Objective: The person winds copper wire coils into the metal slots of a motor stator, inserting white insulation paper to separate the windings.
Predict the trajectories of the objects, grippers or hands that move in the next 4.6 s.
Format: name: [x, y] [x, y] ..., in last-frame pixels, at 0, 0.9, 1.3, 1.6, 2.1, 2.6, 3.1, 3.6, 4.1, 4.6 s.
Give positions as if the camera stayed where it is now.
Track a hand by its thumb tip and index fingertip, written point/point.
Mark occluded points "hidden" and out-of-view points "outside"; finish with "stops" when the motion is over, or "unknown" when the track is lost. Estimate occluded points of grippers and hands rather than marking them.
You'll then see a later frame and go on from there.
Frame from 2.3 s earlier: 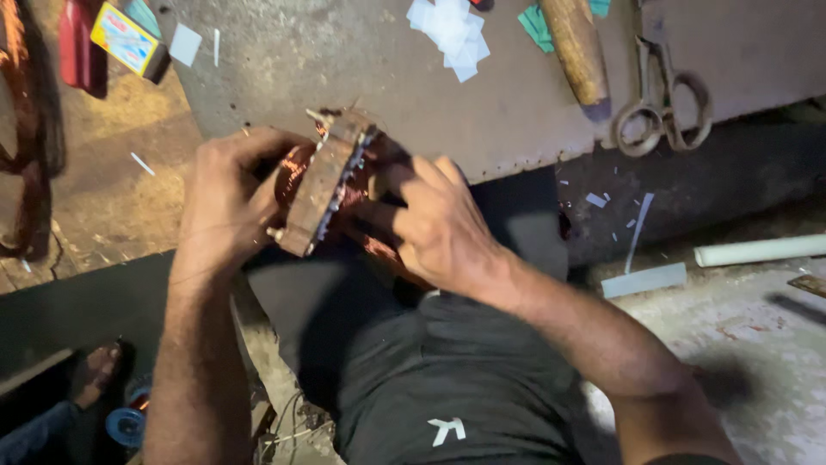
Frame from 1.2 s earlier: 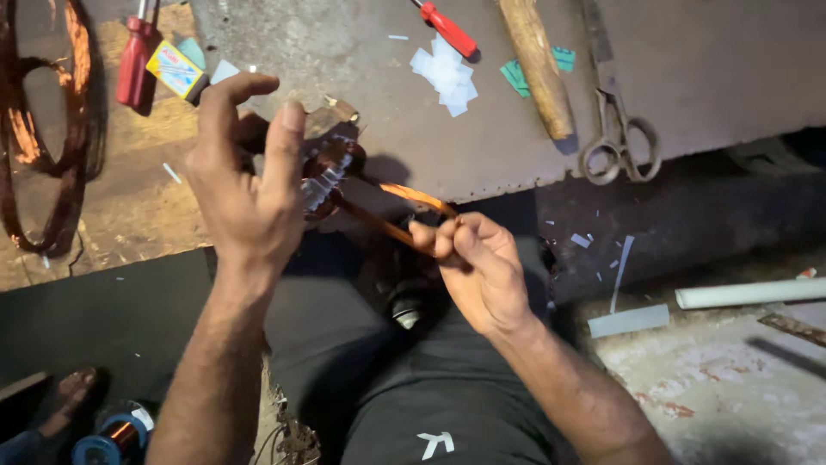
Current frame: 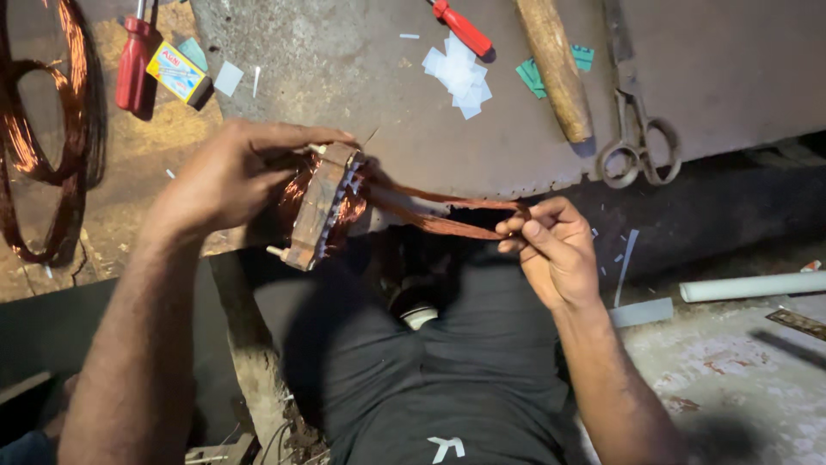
metal motor stator with copper windings: [323, 204] [304, 189] [304, 189] [304, 189] [304, 189] [348, 213] [328, 211] stops
copper wire coil: [445, 214] [423, 224] [428, 195] [432, 178] [438, 145] [404, 205] [405, 205] [401, 198] stops
left hand: [311, 165]/[336, 123] [564, 160]/[550, 151] [514, 136]/[503, 132] [483, 46]/[461, 59] [484, 71]/[456, 84] [407, 22]/[419, 41] [310, 213]/[319, 195] [314, 201]/[325, 182] [317, 200]/[324, 179] [306, 202]/[316, 188]
right hand: [531, 222]/[533, 210] [445, 243]/[428, 230] [491, 237]/[496, 239] [442, 170]/[427, 165] [422, 167]/[409, 143] [377, 241]/[359, 219] [371, 232]/[352, 214] [394, 229]/[389, 223] [400, 231]/[404, 233] [391, 226]/[389, 220]

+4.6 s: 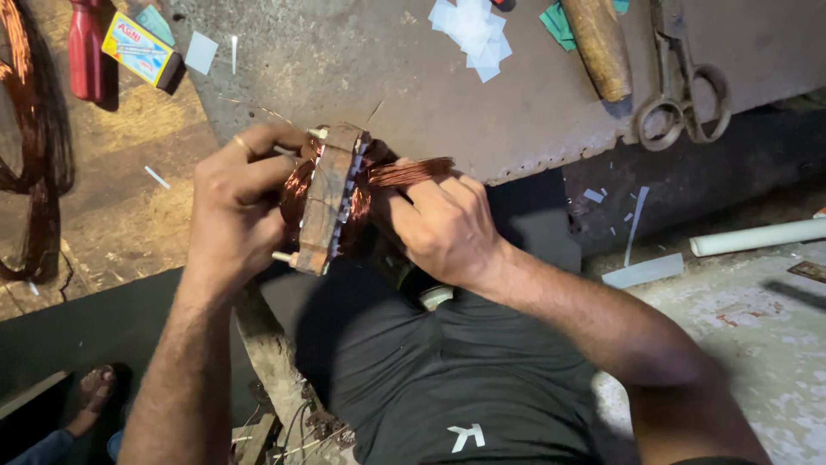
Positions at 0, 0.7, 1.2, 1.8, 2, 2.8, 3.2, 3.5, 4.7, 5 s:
metal motor stator with copper windings: [328, 199] [331, 200] [332, 201] [331, 200] [332, 202] [316, 208] [310, 200] [314, 191] [335, 174] [332, 176]
copper wire coil: [408, 171] [408, 164] [408, 163] [403, 151] [406, 161] [395, 162] [381, 150] [385, 145] [384, 216] [414, 215]
left hand: [301, 188]/[310, 171] [305, 186]/[308, 167] [311, 171]/[303, 155] [280, 190]/[293, 150] [280, 195]/[288, 160] [290, 229]/[293, 166] [276, 189]/[283, 146] [297, 194]/[282, 159] [296, 193]/[313, 169] [301, 200]/[316, 174]
right hand: [399, 210]/[396, 204] [385, 206]/[405, 204] [390, 202]/[408, 206] [408, 185]/[413, 193] [420, 194]/[402, 190] [381, 192]/[389, 164] [391, 200]/[394, 185] [330, 261]/[331, 223] [385, 210]/[387, 182] [440, 199]/[439, 180]

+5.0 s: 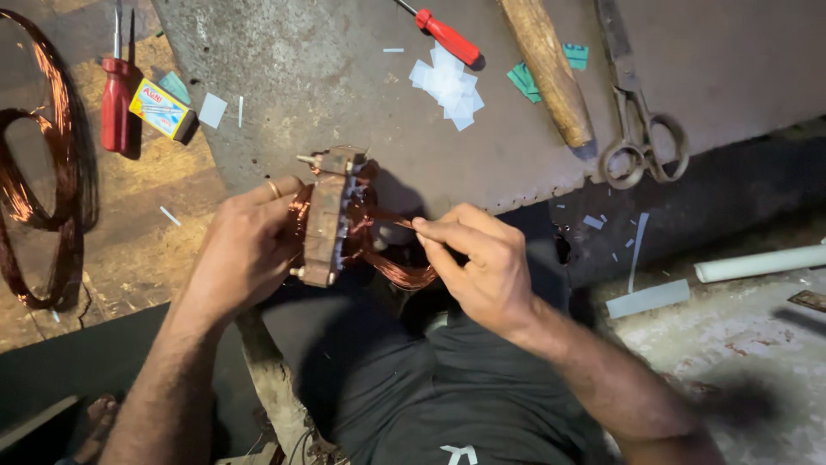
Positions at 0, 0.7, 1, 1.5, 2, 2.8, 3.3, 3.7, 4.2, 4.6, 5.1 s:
metal motor stator with copper windings: [328, 217] [335, 223] [334, 220] [337, 227] [325, 228] [341, 224] [333, 216] [309, 212] [307, 233] stops
copper wire coil: [400, 252] [389, 266] [387, 264] [386, 266] [385, 268] [417, 270] [409, 270] [400, 194] [399, 208] stops
left hand: [300, 240]/[313, 216] [302, 236]/[318, 208] [310, 227]/[330, 194] [308, 229]/[326, 195] [321, 219]/[328, 191] [297, 223]/[320, 176] [312, 211]/[326, 183] [294, 190]/[284, 150] [319, 200]/[327, 157] [341, 206]/[331, 154] [340, 201]/[327, 157]
right hand: [423, 237]/[422, 220] [408, 243]/[411, 238] [412, 244]/[413, 233] [412, 243]/[416, 238] [410, 243]/[401, 230] [439, 245]/[423, 225] [441, 234]/[438, 217] [348, 273]/[286, 249] [442, 231]/[428, 224] [452, 232]/[434, 223] [501, 248]/[479, 234]

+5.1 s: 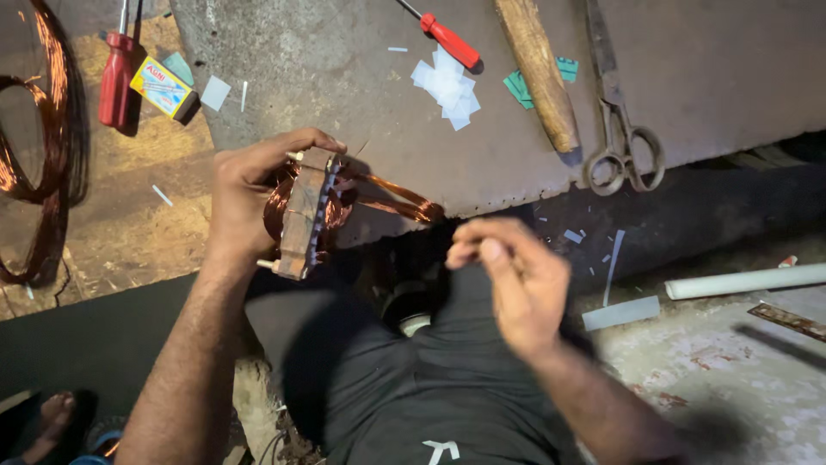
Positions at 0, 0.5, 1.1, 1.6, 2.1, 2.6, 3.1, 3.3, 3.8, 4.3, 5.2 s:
metal motor stator with copper windings: [306, 213] [309, 216] [324, 223] [316, 234] [314, 233] [313, 232] [314, 234] [314, 235] [323, 235] [317, 234] [312, 236]
copper wire coil: [394, 199] [392, 181] [368, 205] [368, 199] [370, 199] [366, 192] [362, 190] [360, 191] [362, 192] [362, 189] [353, 189]
left hand: [338, 187]/[330, 143] [338, 191]/[334, 146] [346, 194]/[344, 158] [306, 211]/[309, 154] [288, 232]/[310, 200] [328, 221]/[329, 206] [317, 220]/[321, 197] [317, 224]/[318, 201] [315, 228]/[325, 201] [311, 225]/[317, 198] [301, 223]/[306, 203]
right hand: [489, 239]/[469, 225] [448, 190]/[426, 164] [390, 254]/[385, 244] [392, 252]/[392, 242] [392, 252]/[394, 240] [389, 242]/[374, 221] [379, 230]/[388, 230] [379, 233]/[395, 237] [387, 239]/[397, 234] [369, 226]/[373, 211] [372, 220]/[378, 220]

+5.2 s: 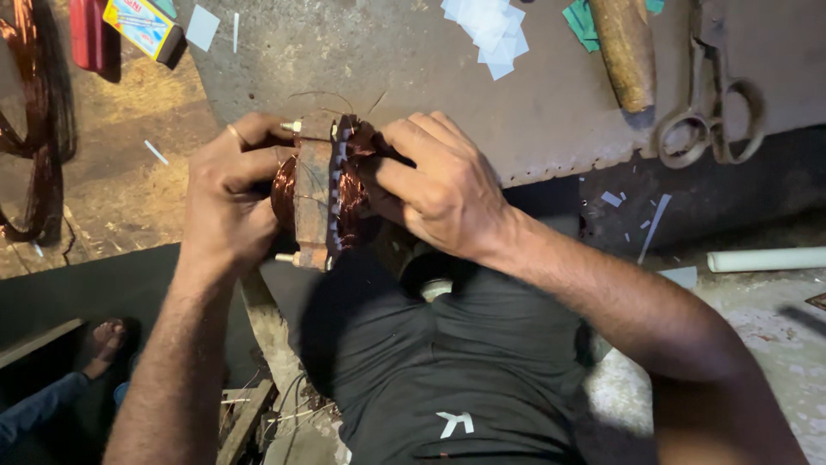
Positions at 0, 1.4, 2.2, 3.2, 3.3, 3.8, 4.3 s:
metal motor stator with copper windings: [316, 194] [328, 188] [334, 184] [331, 186] stops
small white insulation paper piece: hidden hidden hidden hidden hidden [475, 170] [417, 278]
left hand: [302, 178]/[308, 154] [310, 181]/[307, 151] [339, 167]/[349, 98] [336, 177]/[340, 94] [336, 179]/[338, 89] [248, 216]/[221, 210] [403, 281]/[403, 259]
right hand: [385, 177]/[392, 178] [385, 188]/[396, 169] [396, 187]/[395, 180] [416, 205]/[423, 200] [430, 209]/[409, 195] [484, 194]/[481, 175] [425, 287]/[428, 264]

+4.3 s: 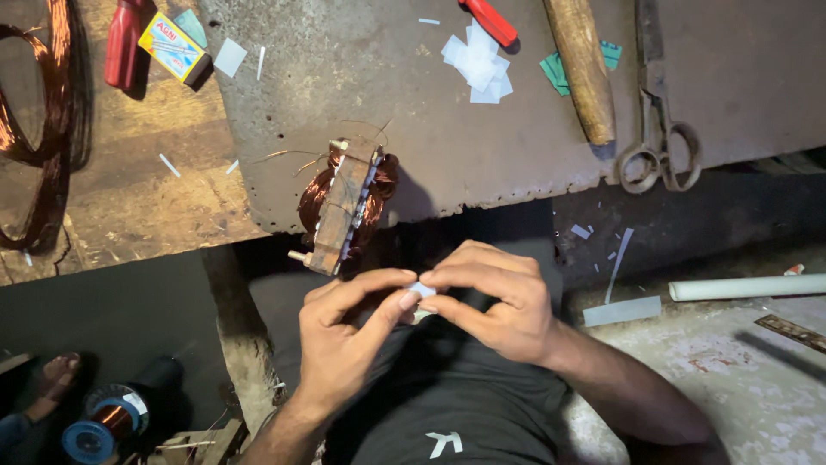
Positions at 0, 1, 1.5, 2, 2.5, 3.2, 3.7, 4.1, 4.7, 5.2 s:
metal motor stator with copper windings: [345, 207] [345, 207] [345, 210] [346, 212] [338, 210] [336, 213] [333, 214] [328, 213] [350, 212] [331, 213]
left hand: [407, 295]/[408, 275] [257, 238]/[262, 237] [315, 190]/[302, 158] [326, 191]/[328, 157] [336, 183]/[334, 144] [332, 190]/[311, 174] [306, 200]/[316, 166] [318, 196]/[320, 174] [350, 199]/[368, 137] [338, 184]/[277, 122]
right hand: [429, 299]/[433, 277] [416, 226]/[413, 222] [415, 222]/[418, 227] [406, 215]/[418, 224] [400, 197]/[406, 202] [410, 220]/[410, 216] [409, 221]/[428, 228] [398, 221]/[422, 229] [428, 219]/[443, 212] [385, 194]/[391, 163]

